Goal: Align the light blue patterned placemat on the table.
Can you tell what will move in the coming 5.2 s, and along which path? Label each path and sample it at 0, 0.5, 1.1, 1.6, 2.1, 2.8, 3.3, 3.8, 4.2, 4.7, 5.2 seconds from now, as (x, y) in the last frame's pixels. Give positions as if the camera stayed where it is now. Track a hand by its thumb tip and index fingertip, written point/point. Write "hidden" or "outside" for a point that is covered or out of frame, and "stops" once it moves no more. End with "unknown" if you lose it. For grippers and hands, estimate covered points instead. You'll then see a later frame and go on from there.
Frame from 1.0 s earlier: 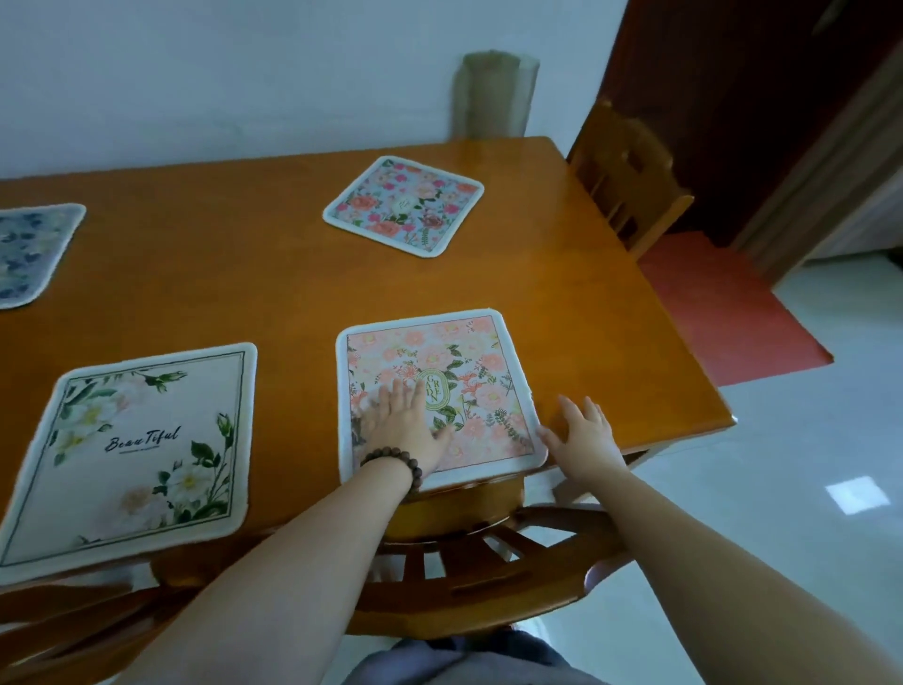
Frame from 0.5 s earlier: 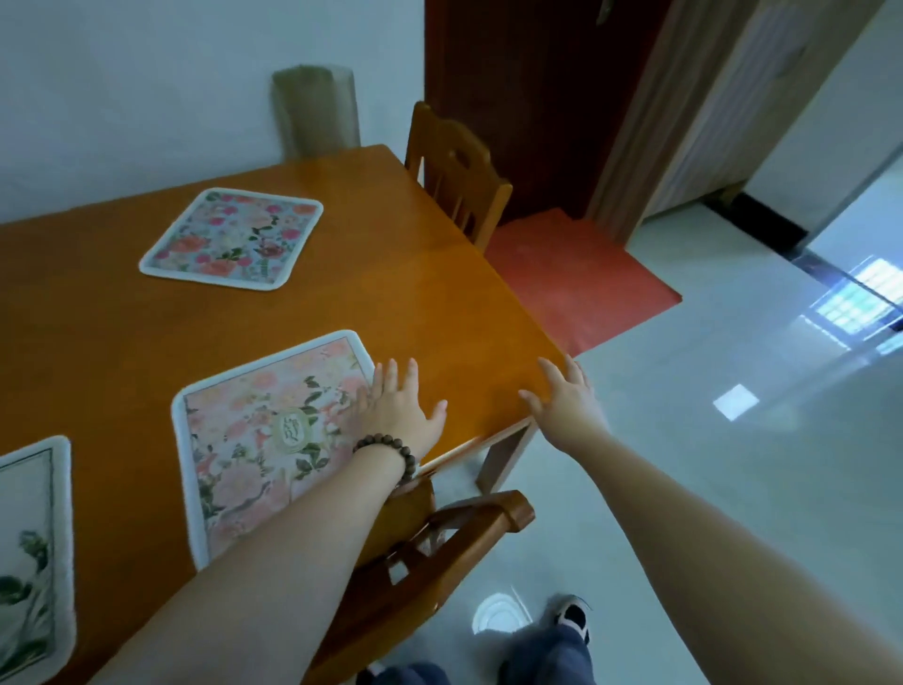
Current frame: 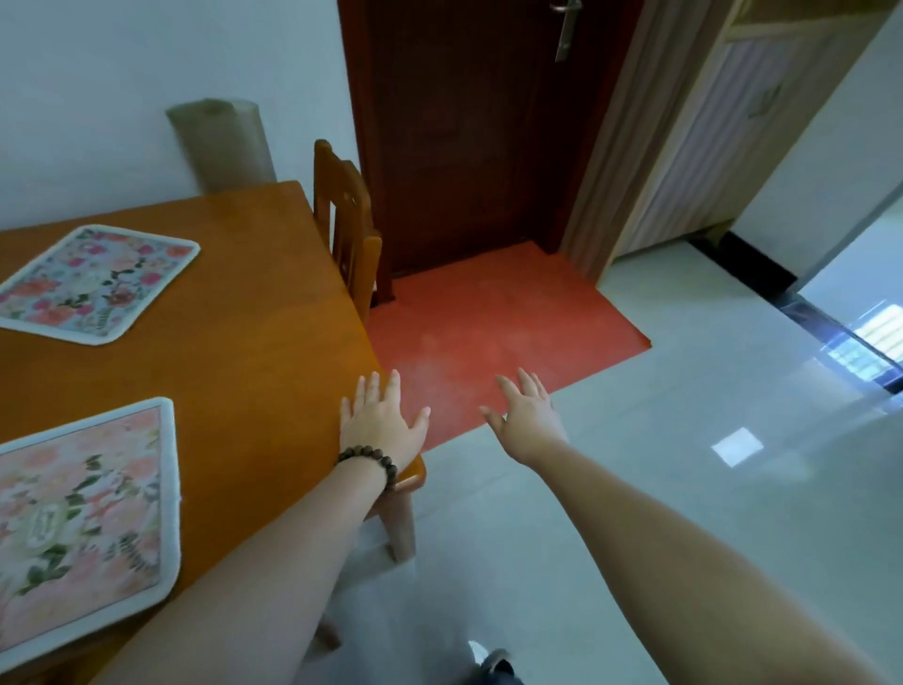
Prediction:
light blue placemat with pink flowers: (90, 280) (90, 280) (90, 280) (90, 280) (90, 280) (90, 280) (95, 281) (123, 289) (198, 282) (248, 278) (251, 281)
left hand: (425, 401)/(392, 364) (417, 280)/(382, 262) (308, 185)/(275, 193) (252, 215)/(217, 233) (229, 212)/(197, 235) (197, 249)/(152, 273) (164, 274)/(122, 287) (186, 274)/(165, 283) (257, 254)/(238, 265) (304, 240)/(280, 254) (246, 262)/(191, 289)
right hand: (484, 401)/(501, 371) (485, 277)/(491, 254) (349, 153)/(345, 141) (274, 169)/(262, 165) (226, 192)/(205, 195) (193, 254)/(154, 249) (183, 262)/(168, 268) (201, 254)/(184, 262) (256, 241)/(244, 256) (311, 240)/(284, 247) (317, 247)/(258, 225)

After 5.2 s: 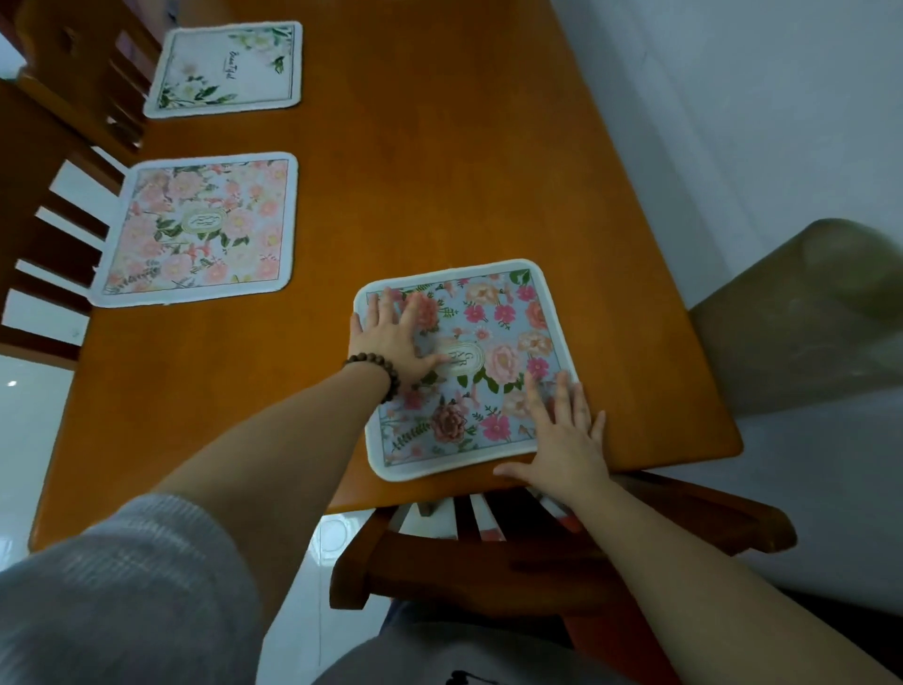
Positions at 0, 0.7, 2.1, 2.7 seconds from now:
light blue placemat with pink flowers: (460, 362) (464, 356) (497, 370) (499, 377)
left hand: (453, 353)/(414, 291) (431, 345)/(388, 299) (475, 491)/(425, 391) (464, 489)/(433, 403)
right hand: (489, 465)/(534, 372) (533, 418)/(555, 344) (544, 444)/(582, 354) (546, 479)/(581, 384)

